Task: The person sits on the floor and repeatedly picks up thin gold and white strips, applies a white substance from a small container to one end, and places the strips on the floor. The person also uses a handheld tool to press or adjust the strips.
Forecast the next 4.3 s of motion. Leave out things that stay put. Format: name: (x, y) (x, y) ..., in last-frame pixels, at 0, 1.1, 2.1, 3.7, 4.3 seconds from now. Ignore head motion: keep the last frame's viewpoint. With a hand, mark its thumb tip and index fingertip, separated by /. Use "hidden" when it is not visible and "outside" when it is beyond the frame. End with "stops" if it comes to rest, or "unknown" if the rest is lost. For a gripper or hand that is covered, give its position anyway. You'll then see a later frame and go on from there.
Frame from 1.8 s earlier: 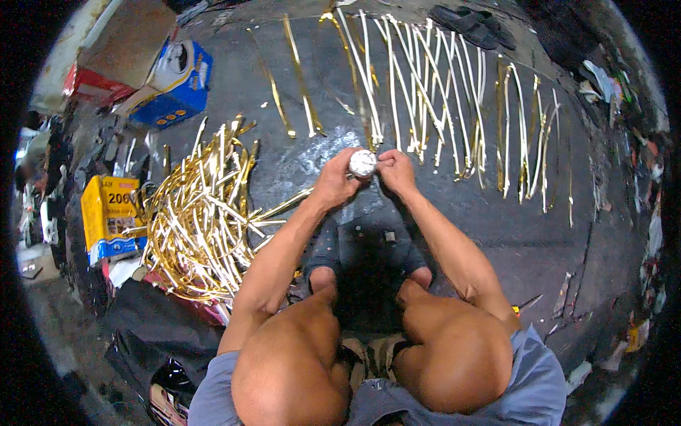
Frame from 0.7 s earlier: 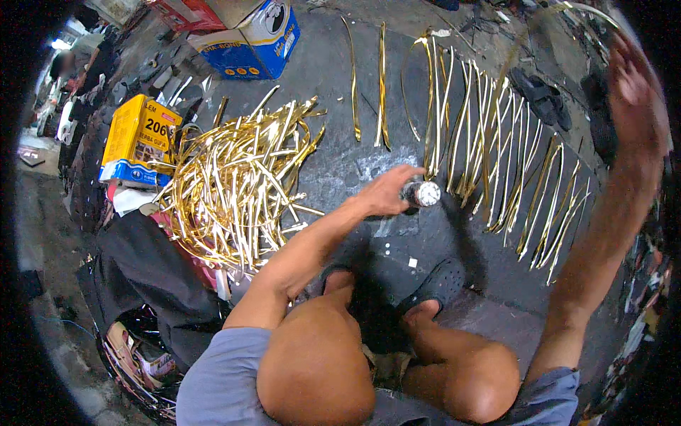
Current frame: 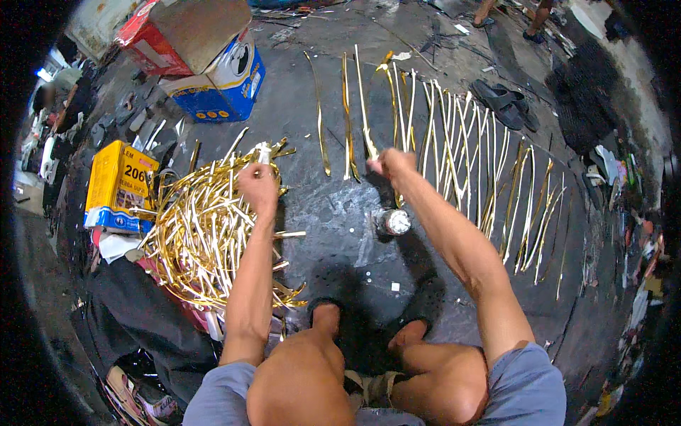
gold and white strip: (363, 106) (358, 121) stops
gold and white strip: (263, 154) (337, 251) (396, 219) (396, 100) (375, 150)
gold and white strip: hidden hidden hidden (258, 177) (286, 244)
left hand: (263, 166)/(258, 166) (356, 233)/(366, 221) (386, 229)/(389, 205) (269, 202)/(262, 195) (333, 237)/(333, 224)
right hand: (384, 149)/(385, 153) (381, 221)/(406, 205) (401, 224)/(406, 208) (419, 133)/(420, 138) (383, 229)/(396, 205)

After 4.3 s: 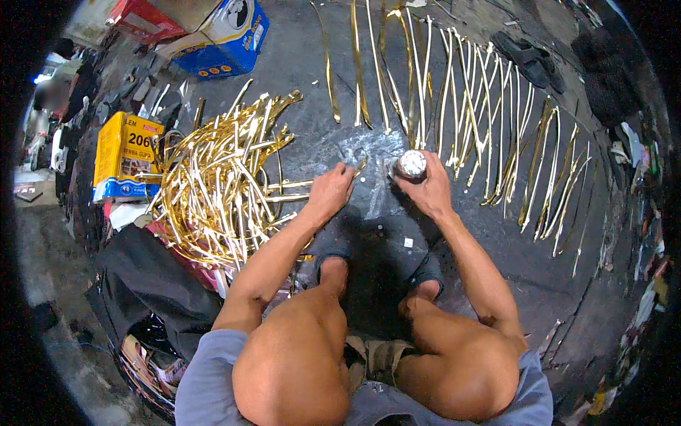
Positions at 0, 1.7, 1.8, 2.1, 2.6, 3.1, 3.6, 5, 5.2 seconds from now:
metal cylinder weight with white top: (411, 166) (409, 168) (407, 170) (402, 166) (395, 169) (395, 169) (396, 169) (433, 157) (407, 162)
gold and white strip: (298, 195) (318, 191) (317, 194) (493, 166) (554, 106) (508, 146) hidden hidden hidden
gold and white strip: hidden hidden hidden hidden hidden hidden (307, 143) (388, 171) (387, 173)
left hand: (348, 187)/(347, 173) (403, 181)/(405, 155) (400, 182)/(404, 156) (397, 176)/(404, 154) (308, 189)/(312, 162) (278, 183)/(275, 178) (325, 177)/(322, 173) (380, 172)/(377, 171) (381, 169)/(383, 162)
right hand: (400, 180)/(415, 155) (417, 174)/(421, 164) (420, 169)/(423, 165) (586, 179)/(587, 167) (627, 63)/(625, 63) (511, 181)/(518, 186) (395, 183)/(417, 154) (418, 165)/(446, 149) (398, 174)/(420, 149)

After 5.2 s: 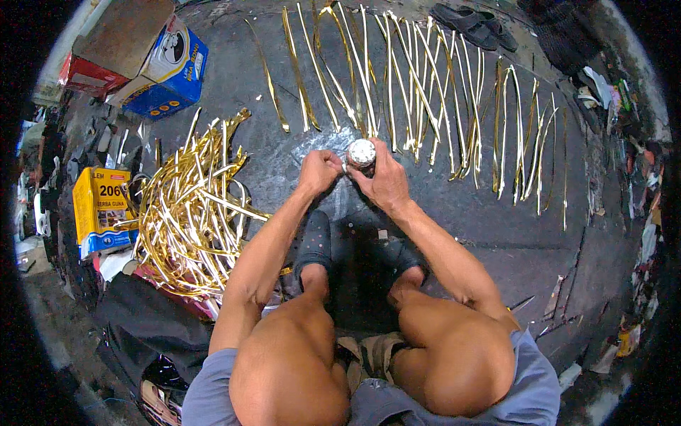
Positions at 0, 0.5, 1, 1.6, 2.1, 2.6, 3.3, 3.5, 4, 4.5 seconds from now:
metal cylinder weight with white top: (362, 155) (358, 156) (357, 156) (366, 160) (366, 160) (366, 153) (406, 143) (368, 146) (361, 155) (361, 156)
gold and white strip: (346, 170) (376, 157) (426, 128) outside (474, 116) hidden hidden hidden hidden hidden
gold and white strip: hidden hidden hidden hidden (336, 163) (324, 154) (353, 168) (344, 172) (380, 157) (404, 137)
left hand: (339, 168)/(339, 160) (358, 171)/(357, 144) (354, 169)/(355, 145) (337, 177)/(325, 153) (332, 182)/(322, 173) (316, 169)/(318, 168) (338, 181)/(342, 176) (336, 171)/(339, 170) (358, 175)/(355, 145) (356, 169)/(359, 146)
right hand: (354, 169)/(371, 140) (374, 161)/(377, 152) (485, 111)/(497, 103) outside (486, 152)/(485, 154) (354, 173)/(369, 146) (387, 151)/(414, 136) (359, 164)/(381, 136) (378, 165)/(380, 144) (444, 124)/(450, 116)

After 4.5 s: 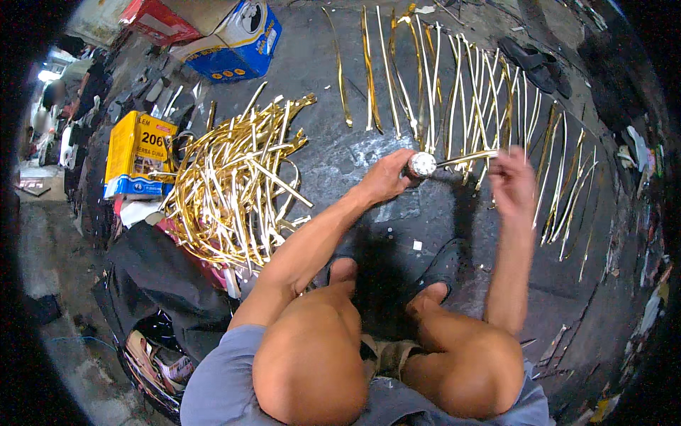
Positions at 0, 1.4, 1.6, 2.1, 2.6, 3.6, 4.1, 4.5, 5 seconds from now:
metal cylinder weight with white top: (420, 166) (423, 172) (423, 172) (440, 165) (470, 184) (457, 170) (423, 172) (424, 170) (409, 172)
gold and white strip: (466, 159) (423, 79) (425, 84) hidden hidden hidden hidden hidden hidden
gold and white strip: hidden (286, 109) (274, 111) (359, 129) (410, 172) (408, 177) (332, 195) (341, 190) (458, 163)
left hand: (412, 178)/(419, 156) (292, 135)/(283, 125) (288, 131)/(279, 121) (345, 141)/(346, 138) (395, 184)/(398, 181) (393, 183)/(395, 181) (415, 185)/(417, 153) (411, 182)/(415, 155) (405, 182)/(413, 160)
right hand: (502, 155)/(508, 149) (418, 117)/(421, 117) (448, 165)/(446, 152) (431, 173)/(446, 164) (466, 184)/(474, 181) (443, 175)/(466, 168) (416, 186)/(433, 158) (424, 168)/(427, 165) (487, 158)/(490, 158)

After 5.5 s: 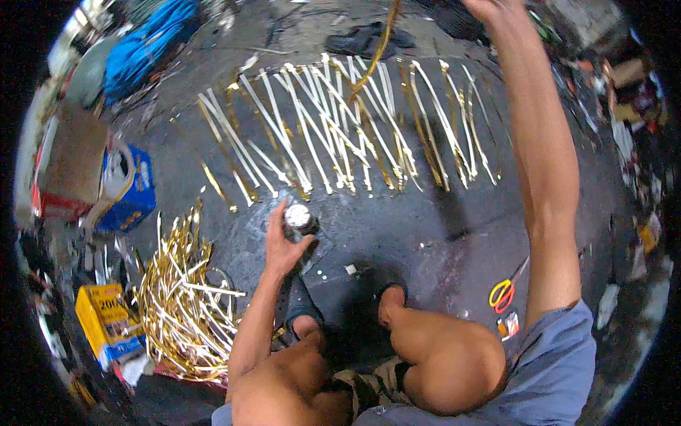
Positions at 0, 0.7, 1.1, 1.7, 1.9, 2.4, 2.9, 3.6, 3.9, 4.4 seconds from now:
metal cylinder weight with white top: (299, 219) (286, 215) stops
small clear plastic wrap: hidden hidden hidden (477, 391) (477, 391) (477, 391) (477, 391) (486, 388) (487, 381) (504, 364)
left hand: (303, 235)/(283, 204) (429, 388)/(481, 366) (466, 425)/(468, 395) (456, 387)/(431, 362) (471, 372)/(443, 351) (495, 350)/(467, 336) (498, 332)/(471, 324) (489, 321)/(468, 319) (487, 331)/(467, 322) (485, 292)/(479, 290)
right hand: outside (418, 221)/(415, 230) (437, 369)/(432, 369) (414, 370)/(416, 366) (416, 371)/(417, 368) (423, 363)/(417, 360) (474, 375)/(480, 366) (473, 377)/(480, 376) (467, 372)/(474, 368) (484, 355)/(488, 354)

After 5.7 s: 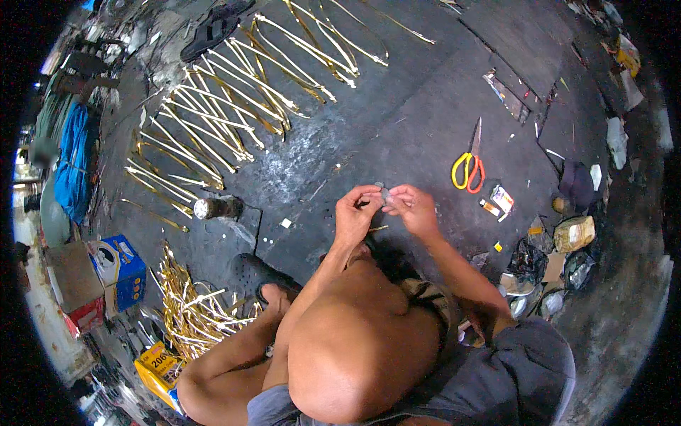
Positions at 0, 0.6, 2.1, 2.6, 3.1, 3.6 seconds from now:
small clear plastic wrap: (384, 196) (373, 201) hidden (380, 174) (375, 177) (380, 173)
left hand: (381, 201)/(378, 189) (373, 197)/(378, 194) (364, 211)/(360, 200) (343, 204)/(345, 202) (364, 195)/(362, 195) (359, 196)/(360, 195)
right hand: (388, 198)/(389, 197) (378, 195)/(384, 191) (355, 216)/(346, 200) (387, 190)/(385, 173) (371, 202)/(375, 189) (365, 198)/(378, 171)

